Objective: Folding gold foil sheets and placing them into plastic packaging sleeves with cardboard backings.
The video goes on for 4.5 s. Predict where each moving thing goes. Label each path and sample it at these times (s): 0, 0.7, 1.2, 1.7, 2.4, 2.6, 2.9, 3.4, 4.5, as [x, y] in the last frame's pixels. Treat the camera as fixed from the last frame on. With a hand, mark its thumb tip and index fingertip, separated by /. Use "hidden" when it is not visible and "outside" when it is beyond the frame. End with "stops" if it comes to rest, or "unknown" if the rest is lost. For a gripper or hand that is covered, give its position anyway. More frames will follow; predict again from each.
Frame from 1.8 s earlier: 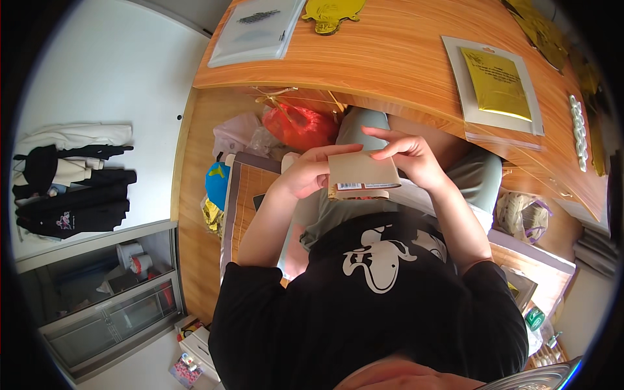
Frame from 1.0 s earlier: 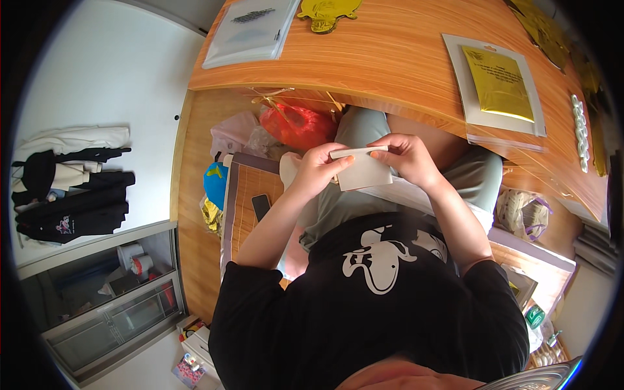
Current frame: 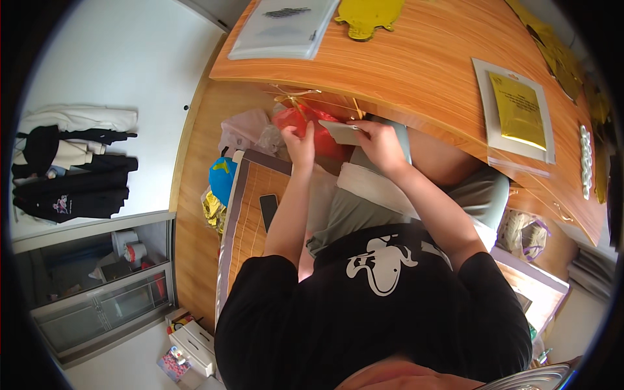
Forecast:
folded cardboard piece: [342, 133] [325, 123] hidden hidden hidden hidden hidden hidden hidden
red plastic bag: [314, 132] [303, 130] [298, 142] [316, 127] [316, 127] [316, 127] [316, 127] [316, 127] hidden
left hand: [306, 123]/[297, 124] [318, 132]/[317, 133] [318, 141]/[319, 142] [309, 147]/[318, 150] [482, 157]/[500, 150] [511, 112]/[522, 100] [535, 115]/[548, 102] [519, 143]/[537, 118] [519, 138]/[537, 112]
right hand: [357, 133]/[352, 124] [336, 125]/[334, 117] [314, 134]/[314, 130] [370, 158]/[360, 149] [502, 296]/[508, 302] [510, 337]/[491, 360] [549, 216]/[557, 202] [537, 184]/[546, 170] [500, 170]/[502, 155]

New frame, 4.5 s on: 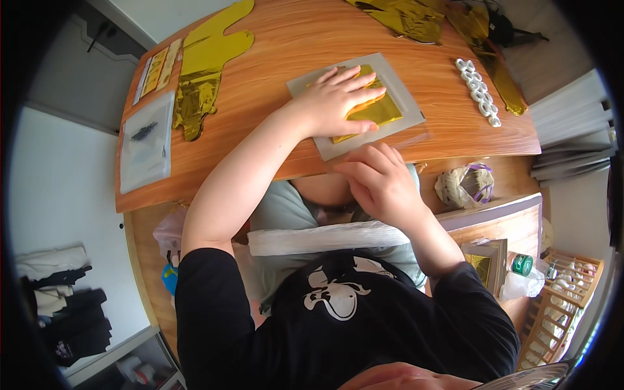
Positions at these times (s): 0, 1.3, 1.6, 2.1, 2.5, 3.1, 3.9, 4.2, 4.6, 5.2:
plastic sleeve with gold foil and cardboard backing: [357, 105] [355, 104] [358, 103] [359, 102] [360, 102] [359, 106] [359, 104] [359, 123] [350, 151] [343, 162]
right hand: [354, 179]/[344, 168] [339, 180]/[336, 173] [339, 181]/[332, 168] [339, 177]/[336, 170] [348, 176]/[347, 170] [393, 179]/[394, 179] [355, 225]/[357, 222] [398, 204]/[410, 192] [393, 196]/[397, 175] [393, 214]/[396, 189]

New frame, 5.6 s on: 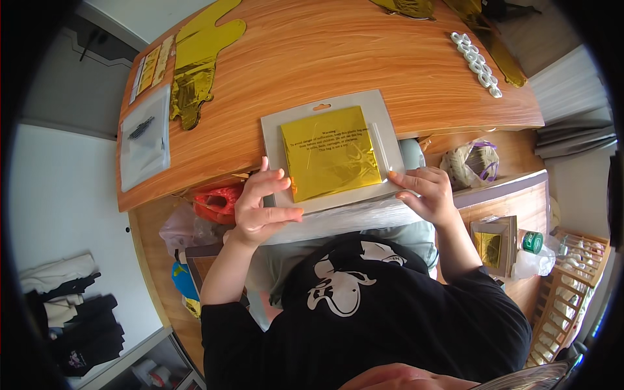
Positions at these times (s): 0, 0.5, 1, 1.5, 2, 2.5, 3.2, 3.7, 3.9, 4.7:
plastic sleeve with gold foil and cardboard backing: [331, 153] [330, 141] [330, 133] [326, 132] [326, 131] [327, 132] [333, 141] [334, 145] [333, 148] [293, 163]
left hand: [302, 223]/[302, 213] [293, 207]/[291, 192] [285, 191]/[288, 180] [283, 190]/[282, 176] [277, 182]/[275, 168] [275, 181]/[272, 167] [278, 188]/[275, 172] [276, 189]/[277, 176] [272, 188]/[273, 179] [313, 182]/[338, 168]
right hand: [395, 196]/[393, 174] [397, 182]/[397, 173] [399, 169]/[404, 169] [394, 168]/[400, 171] [392, 167]/[400, 172] [395, 165]/[405, 163] [397, 166]/[392, 159] [397, 169]/[393, 163] [395, 169]/[391, 163] [360, 193]/[356, 184]

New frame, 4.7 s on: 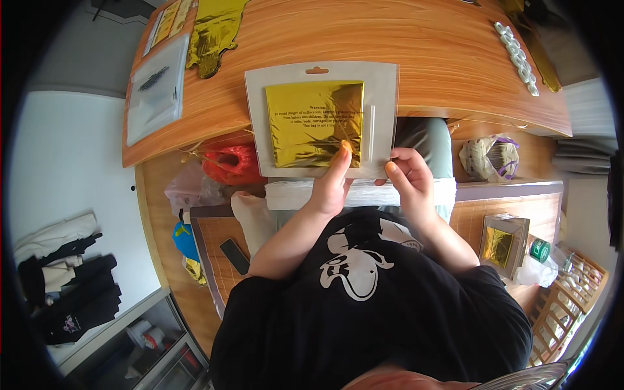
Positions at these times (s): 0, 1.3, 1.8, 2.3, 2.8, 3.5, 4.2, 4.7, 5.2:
plastic sleeve with gold foil and cardboard backing: [319, 123] [536, 223] [531, 252] [496, 242] [500, 243] [500, 241] [505, 243] [502, 243] [500, 242]
left hand: [339, 145]/[366, 135] [358, 203]/[366, 146] [364, 196]/[369, 177] [359, 203]/[363, 185] [366, 205]/[369, 186] [355, 198]/[363, 181] [368, 203]/[370, 184] [367, 202]/[369, 183] [362, 198]/[366, 181]
right hand: [389, 164]/[385, 154] [554, 243]/[558, 241] [542, 255]/[543, 254] [519, 240]/[515, 243] [505, 236]/[512, 235] [518, 233]/[515, 234] [496, 257]/[520, 244] [506, 235]/[513, 232] [518, 234]/[518, 240]

